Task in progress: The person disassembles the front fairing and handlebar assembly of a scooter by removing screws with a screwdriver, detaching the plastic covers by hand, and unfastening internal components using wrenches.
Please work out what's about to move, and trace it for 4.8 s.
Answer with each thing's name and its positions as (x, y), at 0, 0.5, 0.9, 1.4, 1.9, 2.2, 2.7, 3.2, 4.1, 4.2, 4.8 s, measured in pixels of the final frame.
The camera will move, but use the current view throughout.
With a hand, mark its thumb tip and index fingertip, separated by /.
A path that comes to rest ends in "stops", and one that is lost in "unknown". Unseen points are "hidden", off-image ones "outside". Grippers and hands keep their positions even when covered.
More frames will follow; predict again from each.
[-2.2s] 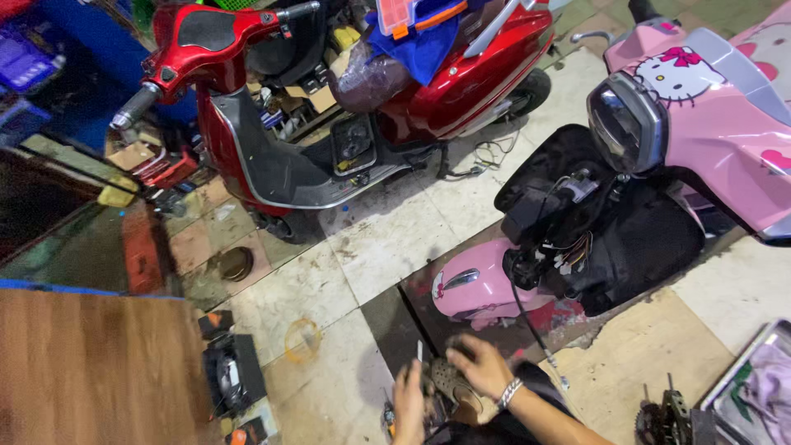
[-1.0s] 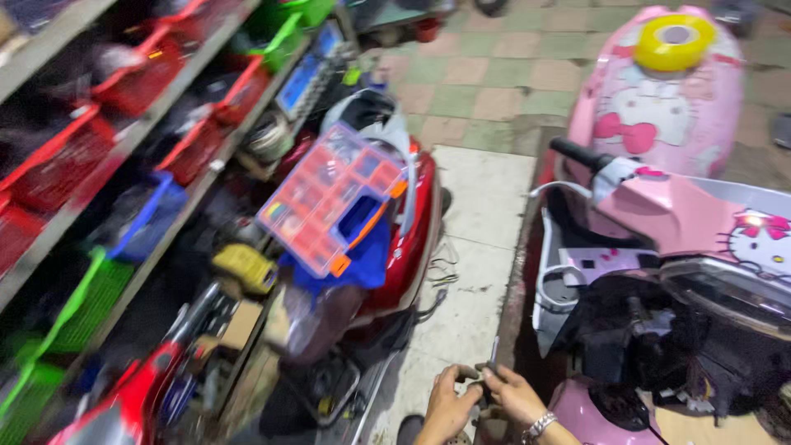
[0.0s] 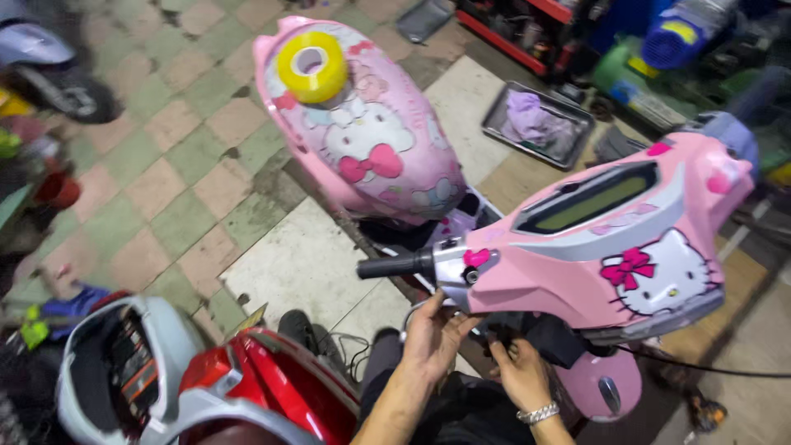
pink scooter handlebar assembly: (612, 229) (620, 219) (645, 201) (667, 270) (667, 255) (670, 116) stops
left hand: (439, 289)/(461, 286) (402, 257)/(400, 252) (418, 282)/(436, 252) (508, 244)/(516, 245) (533, 236)/(547, 235) (530, 245)/(543, 246) (541, 241)/(555, 240) (534, 237)/(562, 231) (537, 243)/(560, 247) (539, 241)/(547, 256) (534, 254)/(534, 265)
right hand: (496, 348)/(500, 353) (467, 335)/(462, 335) (468, 319)/(467, 324) (506, 303)/(507, 302) (528, 357)/(532, 360) (442, 277)/(454, 282) (533, 281)/(543, 266) (529, 276)/(544, 268) (523, 274)/(522, 282) (528, 264)/(531, 279) (529, 259)/(525, 270)

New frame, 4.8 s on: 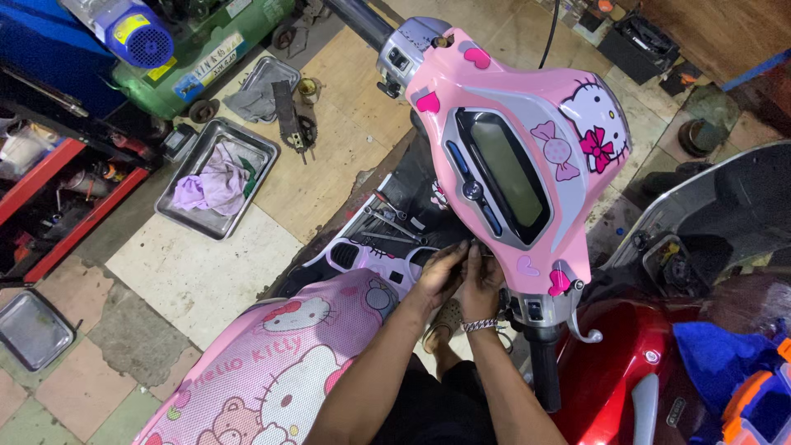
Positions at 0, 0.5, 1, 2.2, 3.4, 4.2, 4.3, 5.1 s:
left hand: (463, 243)/(473, 244) (461, 240)/(472, 243) (458, 242)/(472, 246) (475, 246)/(484, 239) (506, 218)/(494, 203) (516, 228)/(506, 212) stops
right hand: (474, 251)/(477, 252) (471, 251)/(469, 252) (467, 250)/(462, 250) (487, 231)/(485, 233) (512, 198)/(505, 177) (518, 211)/(512, 191) stops

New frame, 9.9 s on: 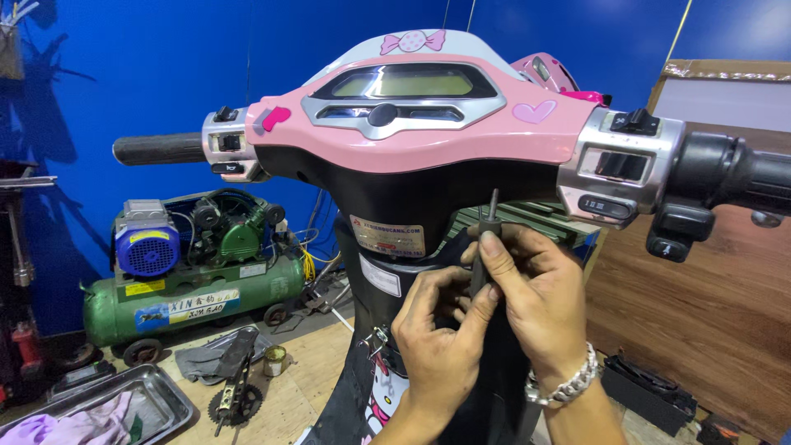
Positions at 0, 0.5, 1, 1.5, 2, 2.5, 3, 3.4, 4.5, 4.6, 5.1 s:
left hand: (496, 287)/(472, 278) (486, 289)/(489, 273) (464, 286)/(465, 271) (435, 268)/(477, 292) (468, 290)/(474, 270) (469, 292)/(469, 299) (477, 284)/(457, 267) (509, 301)/(491, 259) (509, 315)/(487, 272) (504, 295)/(472, 269) (485, 290)/(469, 250)
right hand: (484, 240)/(474, 232) (468, 233)/(495, 238) (470, 257)/(461, 245) (467, 249)/(456, 241) (459, 242)/(486, 234) (451, 244)/(478, 238) (460, 243)/(489, 233) (472, 250)/(491, 236) (468, 250)/(483, 234) (462, 244)/(505, 253) (491, 249)/(484, 230)

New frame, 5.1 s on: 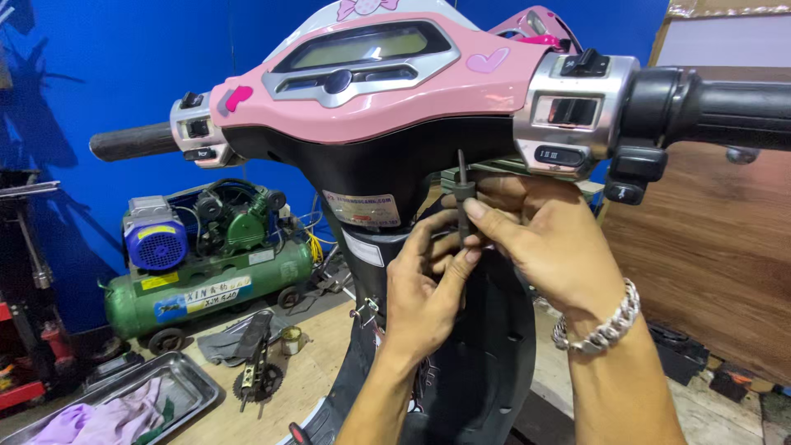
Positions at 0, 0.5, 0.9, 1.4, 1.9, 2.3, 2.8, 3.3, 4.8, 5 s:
dark-handled screwdriver: (465, 199) (456, 200) (455, 199) (452, 199) (462, 198) (469, 225) (462, 417) outside outside outside
left hand: (469, 251)/(452, 214) (452, 244)/(447, 223) (464, 249)/(444, 227) (463, 246)/(448, 220) (459, 252)/(454, 222) (447, 257)/(430, 221) (345, 375)/(340, 353) (339, 441)/(340, 430) (363, 410)/(354, 395) (315, 254)/(315, 255)
right hand: (471, 209)/(464, 192) (466, 208)/(471, 205) (436, 220)/(453, 195) (445, 208)/(447, 194) (450, 215)/(439, 203) (451, 248)/(462, 224) (457, 425)/(458, 421) outside outside (394, 437)/(375, 424)

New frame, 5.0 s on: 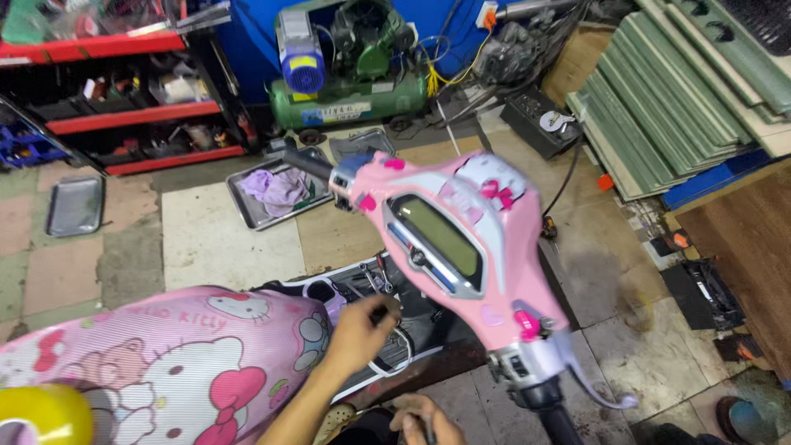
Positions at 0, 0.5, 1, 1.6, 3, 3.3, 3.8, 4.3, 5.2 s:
dark-handled screwdriver: (429, 429) (546, 407) (565, 433) outside (640, 415) (580, 425) (625, 414) (559, 293) (551, 333)
pink scooter handlebar assembly: (454, 235) (461, 238) (444, 249) (452, 261) (458, 256) (449, 239) (427, 269) (439, 300) (452, 271)
left hand: (397, 318)/(398, 309) (496, 180)/(496, 148) (445, 157)/(445, 135) (370, 184)/(361, 173) (482, 326)/(472, 308) (588, 379)/(491, 303) outside/(410, 348) (520, 391)/(459, 345) (557, 321)/(560, 277)
right hand: (410, 413)/(405, 400) (512, 373)/(539, 346) (555, 399)/(577, 387) (547, 441)/(567, 413) (606, 390)/(590, 390) (543, 414)/(529, 398) (591, 409)/(564, 397) (545, 294)/(523, 281) (530, 317)/(497, 294)

